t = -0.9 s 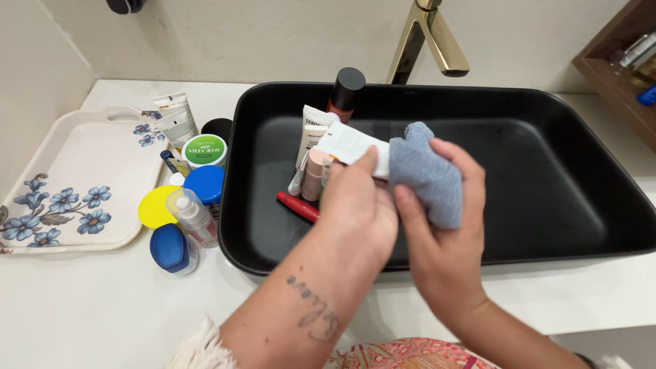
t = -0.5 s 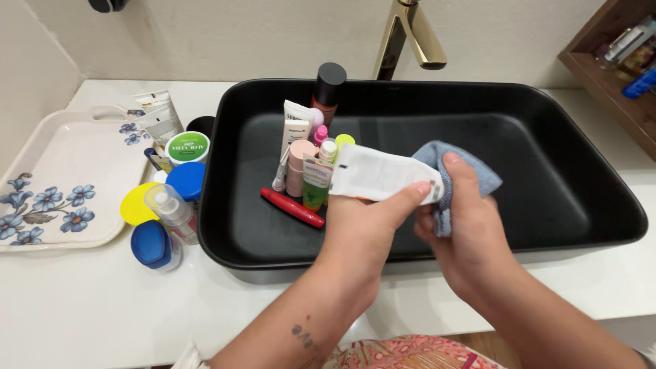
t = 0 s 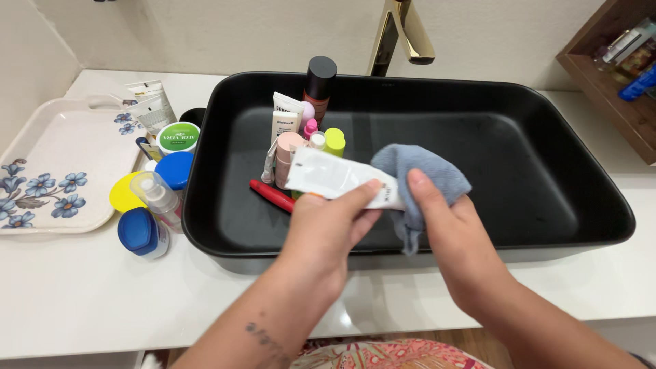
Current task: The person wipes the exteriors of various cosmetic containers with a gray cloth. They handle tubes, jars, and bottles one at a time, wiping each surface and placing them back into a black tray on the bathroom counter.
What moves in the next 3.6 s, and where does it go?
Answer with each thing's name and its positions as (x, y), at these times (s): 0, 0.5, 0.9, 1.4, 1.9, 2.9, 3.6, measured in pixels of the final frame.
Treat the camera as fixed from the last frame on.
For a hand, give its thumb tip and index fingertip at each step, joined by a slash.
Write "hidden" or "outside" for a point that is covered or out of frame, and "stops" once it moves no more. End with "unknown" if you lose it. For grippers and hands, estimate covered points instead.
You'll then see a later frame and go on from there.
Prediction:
white cosmetic tube with orange label: (346, 179) (313, 196) (282, 165) (182, 170) (167, 129) (196, 173) (188, 167)
blue-gray cloth: (420, 182) (391, 188) (347, 193) (240, 175) (204, 202) (209, 116) (176, 175)
left hand: (372, 187)/(369, 178) (343, 188)/(344, 182) (306, 179)/(300, 152) (212, 169)/(226, 171) (175, 136)/(191, 136) (173, 140)/(208, 148) (127, 123)/(210, 131)
right hand: (421, 177)/(401, 175) (371, 201)/(376, 167) (335, 151)/(320, 192) (211, 193)/(232, 155) (200, 152)/(174, 183) (202, 124)/(207, 101) (165, 191)/(168, 164)

